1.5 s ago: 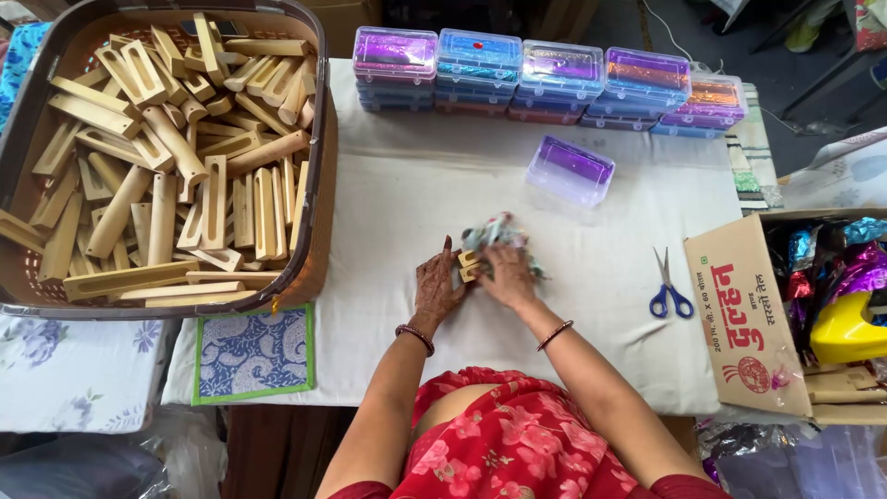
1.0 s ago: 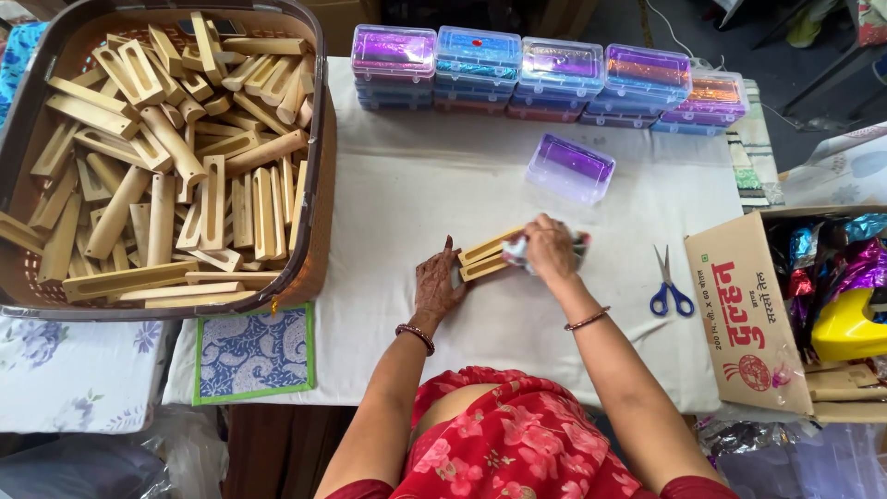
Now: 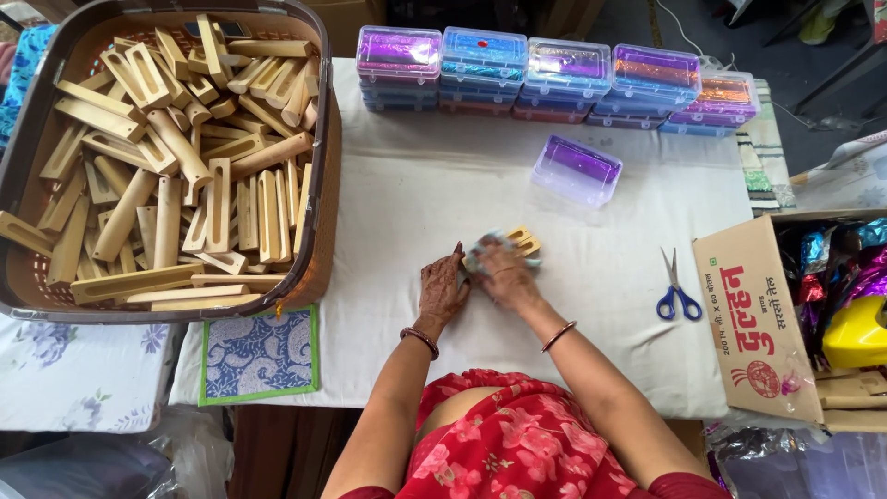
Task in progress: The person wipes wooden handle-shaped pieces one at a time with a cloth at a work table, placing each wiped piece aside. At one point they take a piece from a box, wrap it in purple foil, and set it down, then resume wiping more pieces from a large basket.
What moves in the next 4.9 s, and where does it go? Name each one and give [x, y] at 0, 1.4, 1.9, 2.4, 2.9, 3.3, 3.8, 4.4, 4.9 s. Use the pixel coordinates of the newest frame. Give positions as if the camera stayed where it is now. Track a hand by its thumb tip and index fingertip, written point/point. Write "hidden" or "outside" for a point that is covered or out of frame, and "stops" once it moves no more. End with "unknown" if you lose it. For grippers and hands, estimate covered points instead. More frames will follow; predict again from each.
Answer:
pair of slotted wooden handles: [518, 244] [497, 260] [487, 255] [498, 250] [503, 265] [499, 262] [484, 269] [484, 270] [518, 256]
light blue patterned cloth: [491, 251] [556, 236] [507, 250] [540, 241] [531, 244] [533, 242] [518, 250] [521, 252] [492, 258]
left hand: [467, 283]/[458, 243] [476, 291]/[469, 264] [473, 262]/[469, 261] [473, 264]/[466, 257] [494, 286]/[490, 258] [480, 285]/[472, 263] [472, 287]/[468, 264] stops
right hand: [477, 273]/[472, 251] [552, 253]/[545, 230] [508, 267]/[497, 245] [538, 244]/[545, 226] [531, 249]/[528, 230] [533, 254]/[525, 233] [506, 277]/[502, 243] [504, 286]/[502, 245] [471, 286]/[461, 266]

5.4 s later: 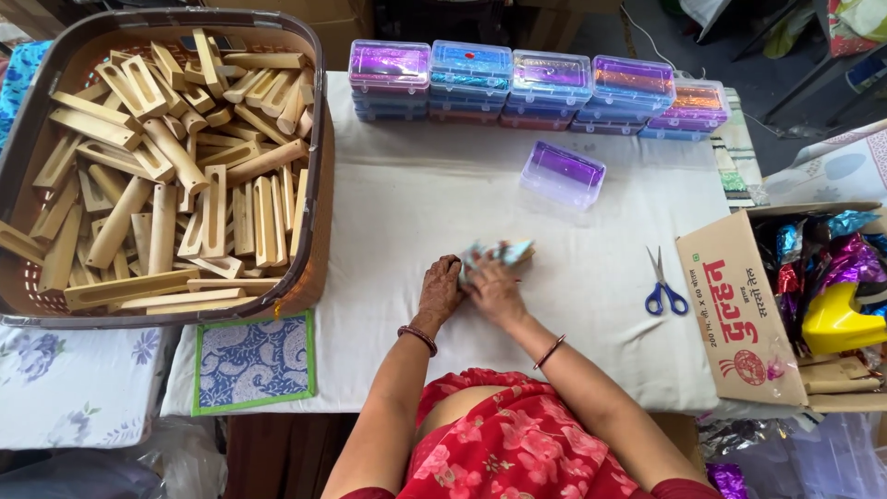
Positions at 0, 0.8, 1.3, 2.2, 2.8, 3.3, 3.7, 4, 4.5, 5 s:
pair of slotted wooden handles: [518, 256] [477, 269] [512, 251] [490, 261] [489, 263] [491, 265] [478, 268] [511, 252] [488, 258] [499, 258]
light blue patterned cloth: [495, 256] [511, 246] [488, 249] [541, 245] [523, 242] [524, 248] [508, 253] [484, 256] [519, 243] [537, 247]
left hand: [463, 291]/[459, 262] [471, 286]/[462, 265] [461, 282]/[458, 265] [474, 284]/[463, 264] [477, 283]/[465, 262] [471, 286]/[464, 269] [468, 285]/[457, 268] [467, 284]/[458, 261] [473, 280]/[466, 244] [483, 279]/[481, 240]
right hand: [461, 282]/[460, 257] [486, 276]/[486, 250] [473, 292]/[464, 262] [518, 250]/[512, 245] [515, 252]/[507, 239] [525, 266]/[514, 240] [513, 275]/[480, 252] [494, 269]/[476, 247] [525, 250]/[513, 233] [534, 264]/[528, 239]

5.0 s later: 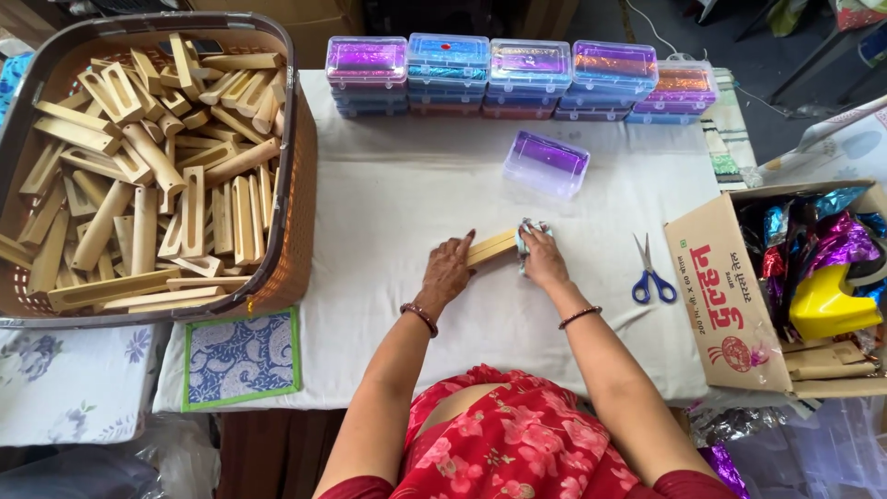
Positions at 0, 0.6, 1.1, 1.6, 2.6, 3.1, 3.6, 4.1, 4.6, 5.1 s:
pair of slotted wooden handles: [491, 248] [481, 266] [492, 262] [504, 244] [485, 252] [481, 254] [465, 258] [505, 246] [494, 248] [470, 269]
light blue patterned cloth: [531, 237] [513, 238] [487, 255] [478, 244] [528, 228] [523, 240] [500, 244] [471, 248] [521, 246] [500, 239]
left hand: [476, 270]/[472, 231] [464, 258]/[477, 261] [463, 259]/[473, 264] [470, 264]/[464, 224] [461, 275]/[456, 252] [464, 271]/[453, 253] [461, 274]/[453, 254] [448, 264]/[447, 254] [484, 267]/[483, 238] [460, 258]/[472, 260]
right hand: [527, 254]/[521, 228] [516, 258]/[498, 236] [470, 286]/[471, 248] [485, 266]/[471, 243] [523, 247]/[514, 231] [523, 259]/[515, 237] [477, 277]/[480, 246] [462, 273]/[448, 255] [523, 250]/[518, 232] [480, 268]/[477, 237]

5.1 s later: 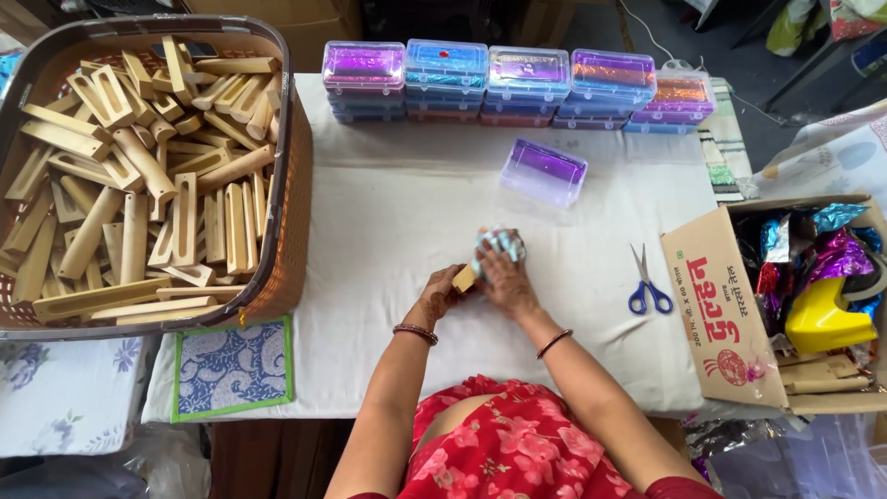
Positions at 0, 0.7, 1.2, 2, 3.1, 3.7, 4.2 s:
pair of slotted wooden handles: [468, 276] [476, 268] [465, 277] [485, 257] stops
light blue patterned cloth: [499, 247] [514, 245] [489, 259] [523, 243] [527, 239] [524, 239] [487, 255]
left hand: [458, 265]/[470, 266] [454, 268]/[467, 271] [453, 268]/[467, 270] [471, 264]/[468, 255] [463, 276]/[453, 248] [462, 274]/[454, 254] [461, 277]/[451, 258]
right hand: [478, 276]/[475, 245] [504, 262]/[503, 234] [481, 275]/[472, 258] [524, 239]/[519, 222] [523, 258]/[514, 237] [523, 263]/[516, 244] [486, 280]/[475, 273]

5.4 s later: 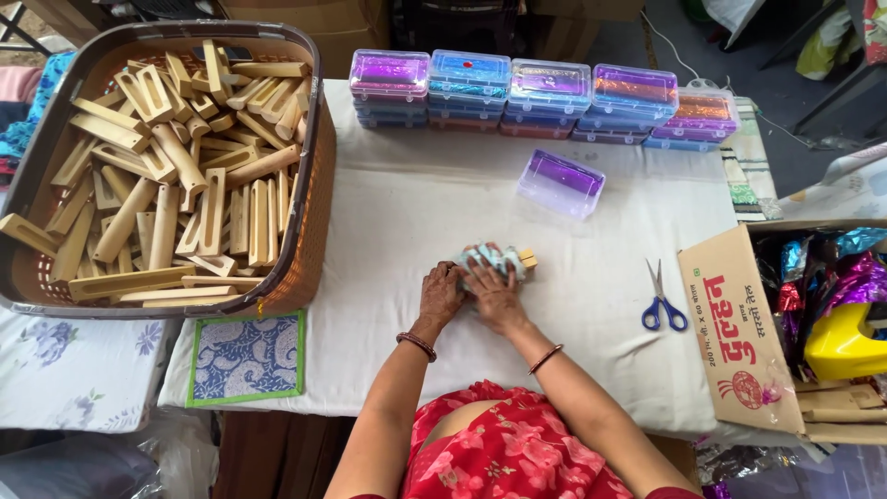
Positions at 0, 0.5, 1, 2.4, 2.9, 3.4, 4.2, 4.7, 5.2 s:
pair of slotted wooden handles: [521, 259] [504, 269] [474, 284] hidden [476, 287] stops
light blue patterned cloth: [491, 262] [530, 262] [509, 262] [523, 270] [503, 273] [525, 271] [531, 261] [514, 265] [509, 264]
left hand: [467, 292]/[461, 269] [490, 286]/[490, 262] [463, 274]/[471, 275] [527, 261]/[529, 253] unknown
right hand: [480, 294]/[459, 265] [528, 275]/[515, 250] [497, 282]/[485, 262] [494, 276]/[501, 252] [464, 299]/[479, 267] [476, 297]/[497, 263] [504, 283]/[507, 260] [495, 295]/[493, 262] [491, 291]/[485, 270]

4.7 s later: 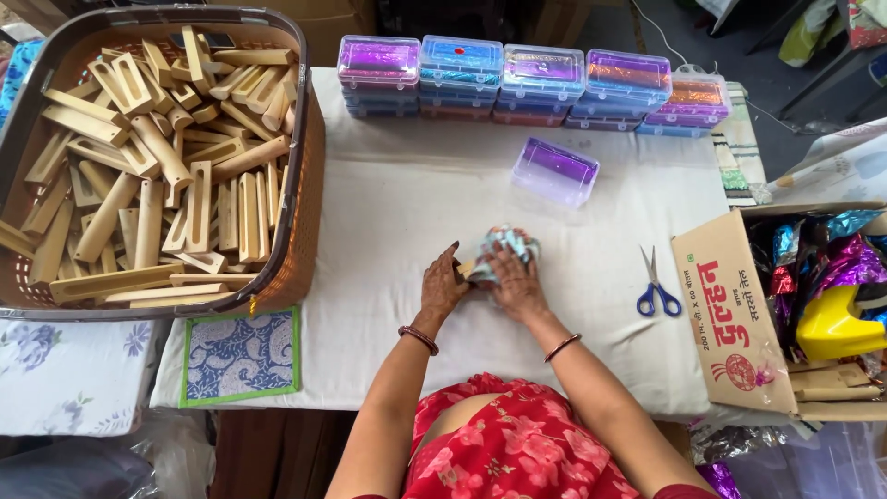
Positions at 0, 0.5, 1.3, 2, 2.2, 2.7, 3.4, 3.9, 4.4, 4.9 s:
pair of slotted wooden handles: [468, 269] [465, 268] [489, 249] [524, 228] [497, 253] [485, 288] [472, 252] [478, 234] [445, 236] [478, 265]
light blue patterned cloth: [504, 251] [499, 250] [502, 250] [505, 246] [531, 246] [498, 252] [484, 258] [482, 261] [474, 304] [537, 270]
left hand: [465, 286]/[455, 241] [463, 285]/[452, 240] [477, 254]/[484, 243] [476, 241]/[493, 238] [487, 256]/[495, 243] [483, 246]/[494, 241] [468, 242]/[475, 219] [471, 238]/[477, 218] [444, 229]/[438, 210] [465, 284]/[455, 260]
right hand: [486, 281]/[483, 248] [481, 278]/[475, 256] [505, 264]/[498, 245] [477, 273]/[481, 243] [527, 223]/[533, 209] [486, 241]/[497, 212] [481, 250]/[478, 226] [474, 273]/[475, 247] [488, 281]/[479, 276] [523, 257]/[504, 242]

